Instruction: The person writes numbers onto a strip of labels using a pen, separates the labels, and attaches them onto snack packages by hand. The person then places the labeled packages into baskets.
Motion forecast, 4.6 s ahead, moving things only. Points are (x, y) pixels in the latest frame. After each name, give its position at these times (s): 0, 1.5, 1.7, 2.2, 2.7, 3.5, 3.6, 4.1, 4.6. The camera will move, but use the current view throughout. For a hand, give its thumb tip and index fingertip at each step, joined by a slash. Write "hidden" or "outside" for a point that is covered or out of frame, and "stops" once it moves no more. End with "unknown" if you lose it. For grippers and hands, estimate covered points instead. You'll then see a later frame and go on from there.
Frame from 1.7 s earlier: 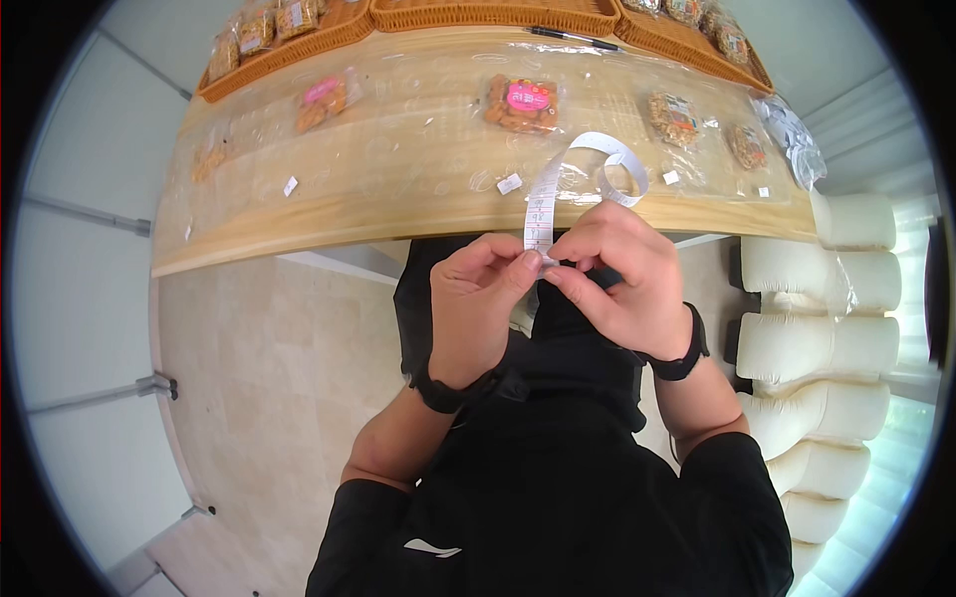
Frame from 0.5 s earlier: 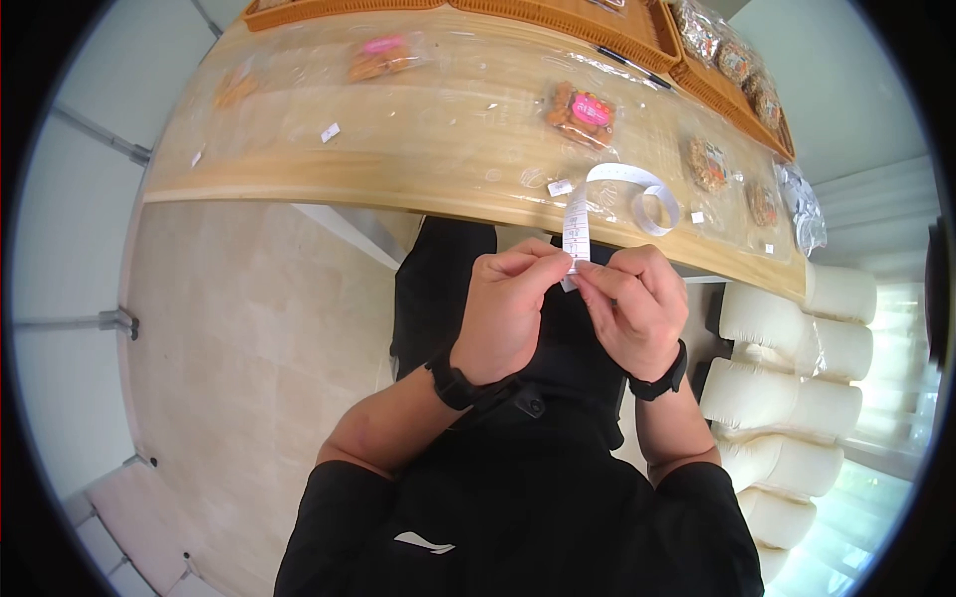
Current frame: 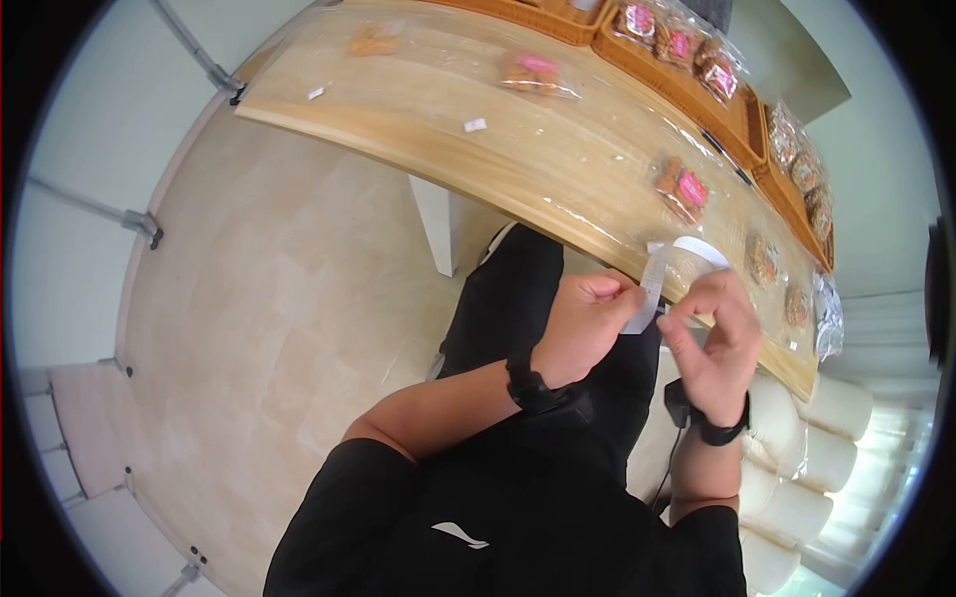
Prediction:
white label strip: (660, 261) hidden hidden (652, 283) (691, 269) (678, 264) (674, 261) hidden hidden
small white label: (662, 309) (471, 132) stops
left hand: (640, 294)/(645, 302) (636, 305)/(628, 319) (636, 308)/(628, 320) (638, 300)/(640, 298) (672, 316)/(677, 309) (669, 298)/(672, 304) (665, 297)/(668, 304) (653, 297)/(648, 313) (651, 299)/(641, 306)
right hand: (663, 320)/(679, 311) (473, 132)/(490, 133) (480, 126)/(494, 126) (663, 209)/(668, 210) (679, 322)/(689, 305) (671, 320)/(680, 314) (669, 318)/(676, 315) (454, 140)/(477, 136) (307, 92)/(325, 88)

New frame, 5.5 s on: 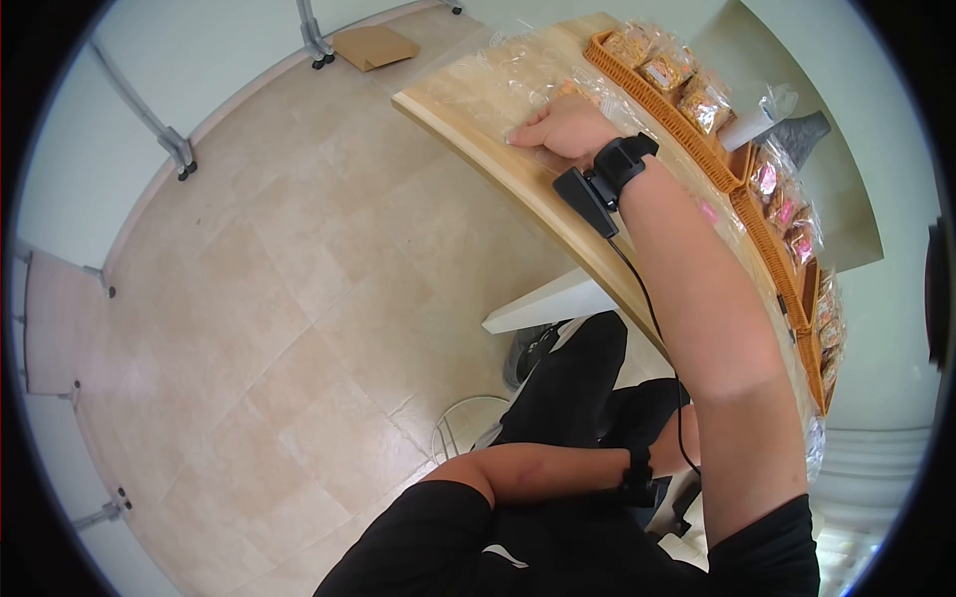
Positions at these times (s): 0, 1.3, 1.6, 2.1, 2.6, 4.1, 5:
white label strip: hidden (758, 425) (769, 439) (777, 449) (769, 441) (758, 442) (765, 446)
small white label: (508, 139) (529, 142) stops
small white label: hidden hidden hidden (753, 478) hidden (771, 464) (780, 467)
left hand: (684, 430)/(680, 430) (740, 451)/(744, 444) (743, 470)/(747, 464) (751, 470)/(754, 478) (754, 462)/(754, 464) (738, 470)/(739, 471) (742, 473)/(746, 471)
right hand: (509, 135)/(524, 140) (759, 458)/(769, 451) (749, 476)/(763, 469) (751, 485)/(763, 484) (774, 492)/(779, 493) (773, 465)/(774, 467) (745, 481)/(759, 472)

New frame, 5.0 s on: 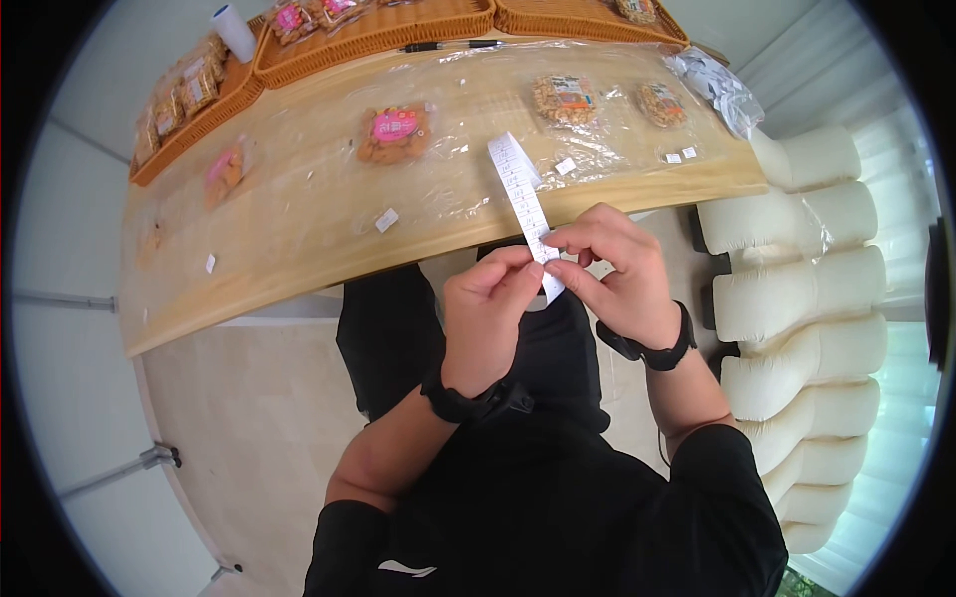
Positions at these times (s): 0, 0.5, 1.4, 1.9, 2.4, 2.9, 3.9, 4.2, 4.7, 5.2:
white label strip: (524, 201) (500, 199) (443, 216) (466, 219) (481, 224) (456, 228) (491, 283) (481, 239) (498, 216) (505, 216)
small white label: hidden (516, 277) (532, 170) (535, 172) stops
small white label: hidden hidden hidden hidden hidden (469, 299) (344, 234) stops
left hand: (535, 266)/(545, 254) (508, 256)/(523, 257) (440, 264)/(449, 281) (463, 265)/(471, 266) (484, 274)/(501, 258) (459, 267)/(477, 259) (484, 266)/(492, 258) (480, 265)/(488, 255) (499, 268)/(513, 256) (498, 257)/(515, 262)
right hand: (553, 271)/(550, 244) (533, 278)/(531, 267) (538, 176)/(549, 176) (558, 180)/(563, 171) (507, 282)/(502, 257) (489, 294)/(486, 289) (352, 233)/(363, 216) (377, 207)/(380, 191) (517, 274)/(513, 250) (527, 277)/(522, 268)

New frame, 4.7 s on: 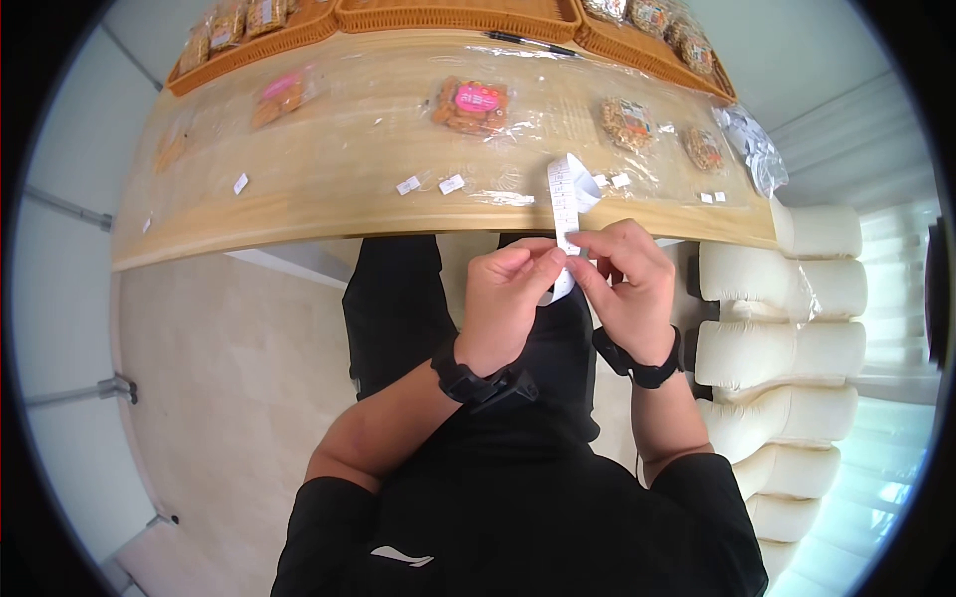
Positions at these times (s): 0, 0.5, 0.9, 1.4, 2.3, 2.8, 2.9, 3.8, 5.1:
white label strip: (565, 206) (569, 208) (552, 204) hidden hidden (532, 246) (533, 229) (565, 205) hidden
small white label: hidden (565, 263) (563, 263) (263, 189) (248, 183) stops
small white label: hidden hidden hidden hidden hidden hidden hidden (561, 249) (159, 217)
left hand: (555, 254)/(568, 246) (554, 244)/(567, 252) (548, 236)/(558, 248) (538, 234)/(551, 249) (517, 249)/(514, 255) (524, 242)/(537, 242) (534, 237)/(545, 228) (553, 230)/(563, 232) (509, 257)/(519, 237)
right hand: (569, 263)/(574, 239) (574, 269)/(577, 258) (569, 270)/(575, 265) (258, 201)/(278, 186) (229, 185)/(238, 174) (481, 179)/(484, 167) (542, 210)/(548, 198) (571, 252)/(576, 242) (163, 218)/(172, 207)

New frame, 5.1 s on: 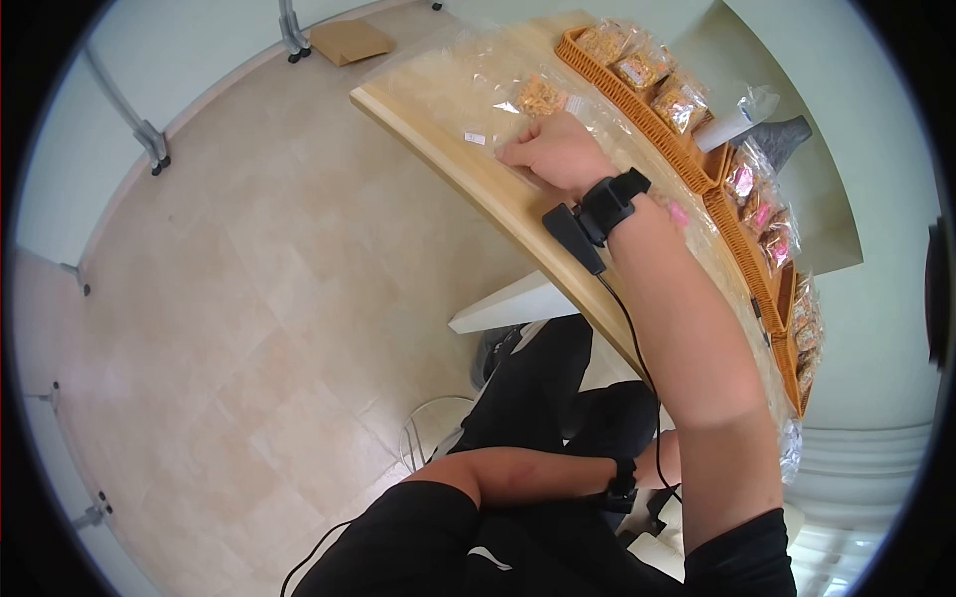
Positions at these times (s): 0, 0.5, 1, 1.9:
white label strip: hidden hidden (747, 466) (809, 291)
left hand: (703, 461)/(709, 452) (696, 456)/(686, 459) (741, 464)/(736, 473) (808, 290)/(806, 293)
right hand: (499, 158)/(512, 160) (614, 191)/(619, 192) (739, 492)/(748, 444) (805, 328)/(802, 332)

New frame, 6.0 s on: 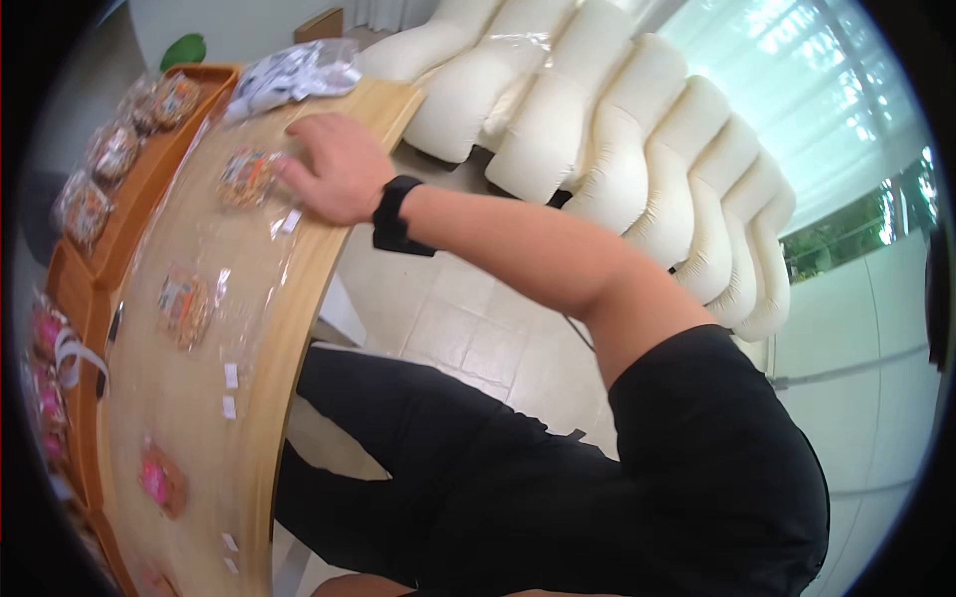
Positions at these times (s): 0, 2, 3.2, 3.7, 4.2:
right hand: (281, 169)/(297, 135) (302, 158)/(311, 134) (314, 137)/(308, 118) (319, 133)/(315, 116) (87, 309)/(103, 238)

